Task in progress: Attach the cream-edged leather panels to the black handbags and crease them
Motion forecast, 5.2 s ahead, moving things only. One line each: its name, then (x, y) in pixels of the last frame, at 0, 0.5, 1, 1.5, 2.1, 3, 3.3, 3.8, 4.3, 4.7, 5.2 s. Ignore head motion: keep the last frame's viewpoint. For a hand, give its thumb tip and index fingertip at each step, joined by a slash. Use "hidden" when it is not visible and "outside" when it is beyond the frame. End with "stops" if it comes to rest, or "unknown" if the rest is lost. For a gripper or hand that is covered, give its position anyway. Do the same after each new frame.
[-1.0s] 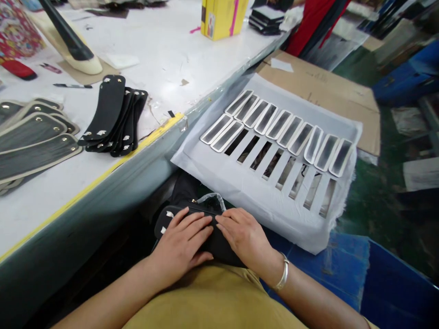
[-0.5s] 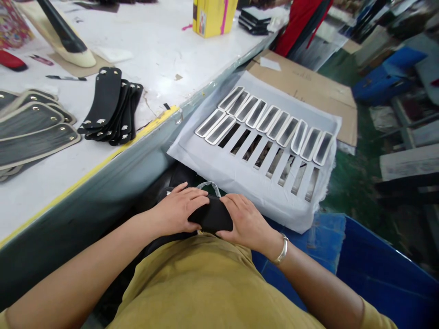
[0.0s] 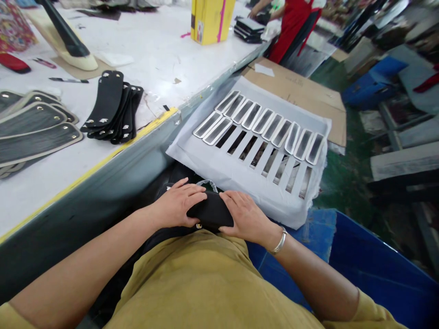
black handbag with studded base panel: (209, 210) (203, 209) (202, 205) (206, 203) (207, 198) (199, 198) (198, 199) (194, 204) (192, 198) stops
left hand: (196, 218)/(205, 199) (208, 224)/(219, 218) (209, 219)/(218, 214) (211, 220)/(221, 215) (212, 215)/(219, 211) (195, 215)/(203, 206) (165, 211)/(172, 202) (157, 207)/(155, 192) (157, 191)/(160, 187) (156, 195)/(161, 186) (158, 194)/(161, 181)
right hand: (222, 227)/(219, 197) (224, 228)/(222, 199) (228, 224)/(221, 218) (230, 223)/(223, 215) (232, 206)/(229, 193) (215, 211)/(211, 195) (196, 210)/(190, 195) (177, 211)/(169, 196) (178, 213)/(168, 196) (177, 209)/(173, 188) (171, 208)/(173, 183)

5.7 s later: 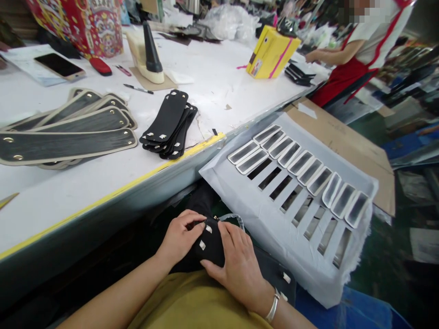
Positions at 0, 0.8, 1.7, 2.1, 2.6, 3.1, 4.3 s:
black handbag with studded base panel: (239, 256) (238, 257) (246, 265) (247, 273) (248, 273) (243, 270) (241, 280)
left hand: (203, 224)/(207, 221) (214, 261)/(224, 244) (251, 289)/(250, 262) (225, 283)/(225, 251) (231, 301)/(240, 278) (271, 324)/(277, 296) (208, 275)/(211, 253)
right hand: (208, 260)/(218, 226) (229, 274)/(229, 243) (241, 297)/(246, 262) (269, 317)/(276, 281) outside/(263, 302) outside/(306, 299) (277, 294)/(279, 270)

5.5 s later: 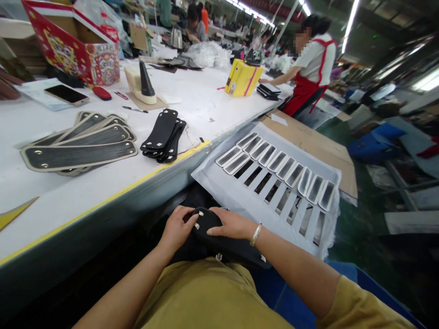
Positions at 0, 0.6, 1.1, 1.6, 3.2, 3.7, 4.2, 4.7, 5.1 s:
black handbag with studded base panel: (226, 240) (228, 240) (229, 239) (235, 242) (232, 242) (250, 270) (265, 254) (266, 256) (264, 259)
left hand: (196, 215)/(197, 213) (200, 224)/(197, 211) (208, 227)/(196, 210) (209, 227)/(201, 212) (190, 215)/(200, 210) (210, 241)/(213, 229) (234, 248)/(238, 243) (243, 244)/(244, 246) (239, 248)/(241, 248)
right hand: (209, 234)/(206, 216) (254, 261)/(244, 232) (216, 229)/(218, 223) (254, 240)/(244, 231) (276, 227)/(259, 226) (268, 260)/(253, 257) (259, 251)/(244, 231) (256, 285)/(244, 243) (252, 288)/(240, 247)

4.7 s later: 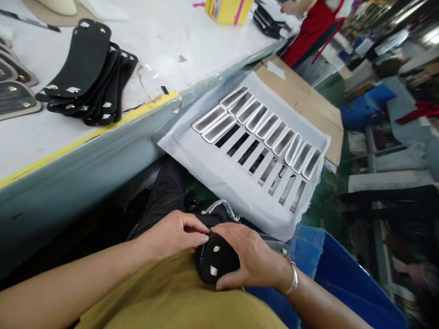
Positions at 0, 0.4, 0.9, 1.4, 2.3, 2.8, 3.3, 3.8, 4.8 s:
black handbag with studded base panel: (237, 251) (234, 257) (231, 263) (227, 259) (228, 264) (225, 264) (223, 262) (223, 258) (218, 263)
left hand: (207, 239)/(211, 238) (201, 245)/(206, 243) (197, 255)/(201, 245) (193, 255)/(198, 244) (193, 257)/(195, 245) (190, 257)/(193, 247) (188, 250)/(193, 243) (184, 253)/(191, 247) (180, 250)/(189, 249)
right hand: (218, 293)/(211, 235) (212, 299)/(205, 241) (205, 311)/(199, 245) (203, 305)/(198, 245) (198, 246)/(203, 248) (195, 242)/(204, 243) (192, 241)/(203, 241) (193, 241)/(200, 239) (184, 242)/(197, 238)

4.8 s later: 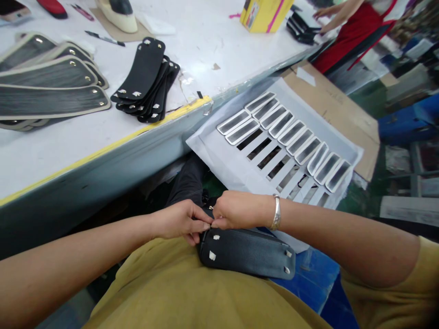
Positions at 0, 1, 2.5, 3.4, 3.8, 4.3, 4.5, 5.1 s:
black handbag with studded base panel: (244, 247) (247, 251) (236, 252) (231, 250) (228, 249) (226, 249) (225, 246) (229, 246)
left hand: (214, 230)/(217, 232) (214, 232)/(217, 234) (203, 232)/(212, 224) (203, 228)/(210, 222) (199, 231)/(205, 222) (196, 228)/(203, 221) stops
right hand: (215, 225)/(225, 225) (220, 227)/(224, 229) (213, 229)/(216, 228) (208, 230)/(212, 224) (205, 229)/(210, 224) (202, 228)/(208, 223) (201, 226)/(207, 223) (210, 228)/(210, 219)

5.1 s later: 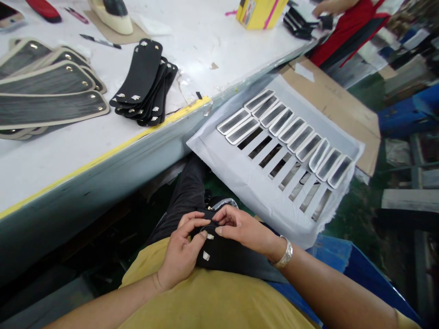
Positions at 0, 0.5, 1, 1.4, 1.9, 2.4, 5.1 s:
black handbag with studded base panel: (237, 250) (238, 253) (235, 258) (233, 249) (225, 224) (216, 222) (234, 225)
left hand: (204, 231)/(210, 225) (207, 233)/(212, 225) (202, 232)/(208, 226) (203, 225)/(209, 218) (196, 198)/(199, 188) (194, 198)/(196, 189) (191, 230)/(205, 186)
right hand: (217, 232)/(216, 223) (213, 230)/(216, 226) (209, 230)/(214, 227) (211, 224)/(218, 220) (335, 207)/(324, 210) (247, 245)/(248, 235) (260, 258)/(258, 215)

